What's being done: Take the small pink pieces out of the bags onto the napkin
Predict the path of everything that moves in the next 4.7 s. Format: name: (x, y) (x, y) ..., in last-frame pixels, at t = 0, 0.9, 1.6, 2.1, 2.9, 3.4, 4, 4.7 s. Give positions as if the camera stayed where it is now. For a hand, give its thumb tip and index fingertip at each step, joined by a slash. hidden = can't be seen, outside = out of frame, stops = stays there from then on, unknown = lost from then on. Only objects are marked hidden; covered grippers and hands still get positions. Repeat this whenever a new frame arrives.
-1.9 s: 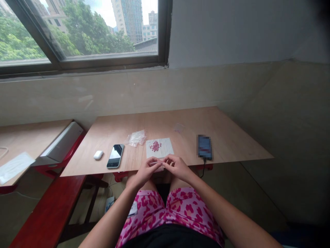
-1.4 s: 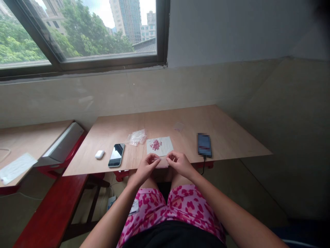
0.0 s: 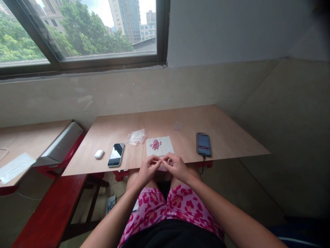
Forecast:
small clear zip bag: (162, 166) (162, 164) (161, 164) (161, 163) (160, 161) (159, 161) (176, 126) (177, 127)
left hand: (162, 161)/(161, 163) (161, 160)/(160, 161) (160, 159)/(159, 161) (159, 158)/(158, 160) (156, 156)/(156, 158) (156, 156)/(155, 158) (153, 155)/(152, 153) (139, 143)/(143, 133)
right hand: (163, 161)/(164, 164) (163, 160)/(164, 163) (164, 160)/(164, 163) (165, 159)/(164, 161) (164, 157)/(165, 159) (164, 156)/(167, 159) (177, 125)/(177, 125) (175, 150)/(175, 146)

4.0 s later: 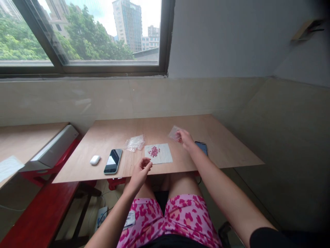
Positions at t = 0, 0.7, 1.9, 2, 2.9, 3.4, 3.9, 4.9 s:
small clear zip bag: hidden (140, 141) (143, 138) (145, 137) (160, 182) (153, 170) (147, 160) (145, 159)
left hand: (152, 162)/(151, 161) (138, 150)/(142, 139) (147, 141)/(145, 135) (150, 139)/(148, 134) (165, 190)/(167, 181) (159, 183)/(159, 182) (155, 159)/(154, 159) (152, 159)/(150, 158)
right hand: (177, 133)/(176, 133) (175, 158)/(174, 155) (172, 164)/(170, 164) (172, 163)/(170, 163) (168, 196)/(160, 191) (162, 192)/(154, 189) (162, 149)/(158, 147) (158, 147)/(157, 147)

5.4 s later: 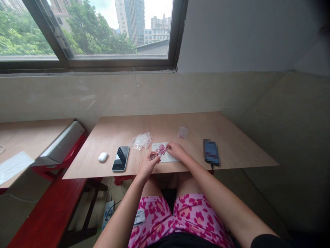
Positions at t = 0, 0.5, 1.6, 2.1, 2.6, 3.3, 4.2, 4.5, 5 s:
left hand: (161, 156)/(158, 155) (162, 156)/(159, 155) (160, 154)/(157, 152) (156, 152)/(154, 152) stops
right hand: (167, 149)/(166, 149) (169, 148)/(167, 149) (167, 146)/(165, 145) (163, 148)/(161, 148) (160, 150)/(160, 151) (163, 145)/(164, 146) (164, 152)/(163, 153) stops

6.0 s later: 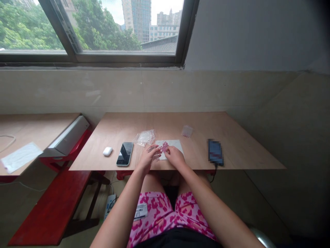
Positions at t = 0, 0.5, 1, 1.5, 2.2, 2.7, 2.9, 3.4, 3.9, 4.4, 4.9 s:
small clear zip bag: (155, 152) (157, 153) (156, 152) (156, 155) (154, 151) (155, 151) (155, 151) (155, 152) (161, 156) (176, 173) (181, 165)
left hand: (160, 149)/(158, 146) (164, 152)/(163, 148) (160, 149)/(159, 145) (159, 148)/(158, 145) (161, 151)/(159, 148) (161, 152)/(160, 149) (161, 152)/(160, 149) (161, 152)/(160, 150) (169, 157)/(166, 152) (185, 170)/(179, 170) (177, 161)/(174, 162)
right hand: (165, 153)/(166, 153) (162, 142)/(161, 143) (166, 148)/(164, 149) (164, 161)/(159, 159) (164, 151)/(165, 152) (163, 145)/(162, 147) (164, 152)/(166, 153) (164, 146)/(164, 148) (169, 153)/(168, 154) (180, 168)/(180, 169) (186, 162)/(185, 164)

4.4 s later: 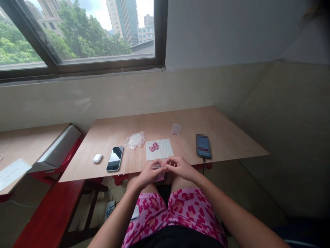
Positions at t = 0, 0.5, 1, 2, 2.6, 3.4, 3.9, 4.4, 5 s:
small clear zip bag: (160, 172) (166, 163) (165, 168) (164, 167) (164, 166) (161, 164) (159, 166) (176, 127) (176, 129)
left hand: (167, 167)/(164, 168) (161, 160)/(160, 161) (164, 163)/(163, 165) (162, 162)/(161, 164) (163, 163)/(162, 164) (156, 156)/(156, 159) (155, 156)/(156, 158) (152, 155)/(151, 154) (138, 147)/(139, 136)
right hand: (165, 166)/(165, 167) (171, 160)/(171, 161) (166, 164)/(166, 165) (166, 163)/(166, 165) (165, 164)/(167, 167) (164, 162)/(166, 166) (161, 164)/(162, 166) (180, 123)/(179, 124) (176, 155)/(174, 154)

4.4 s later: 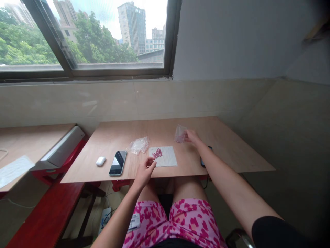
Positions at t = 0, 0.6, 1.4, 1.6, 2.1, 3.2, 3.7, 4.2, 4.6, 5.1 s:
small clear zip bag: hidden (142, 144) (159, 156) (166, 173) (165, 181) (161, 186) (156, 173) (153, 171) (148, 162) (150, 161)
left hand: (157, 162)/(155, 160) (142, 152)/(143, 141) (164, 162)/(164, 154) (174, 181)/(173, 171) (170, 188)/(168, 181) (160, 187)/(160, 183) (159, 175)/(160, 169) (156, 171)/(157, 165) (151, 164)/(151, 158) (153, 163)/(152, 160)
right hand: (185, 131)/(184, 132) (180, 164)/(179, 162) (176, 171)/(171, 169) (178, 181)/(169, 176) (173, 188)/(170, 190) (169, 197)/(158, 190) unknown

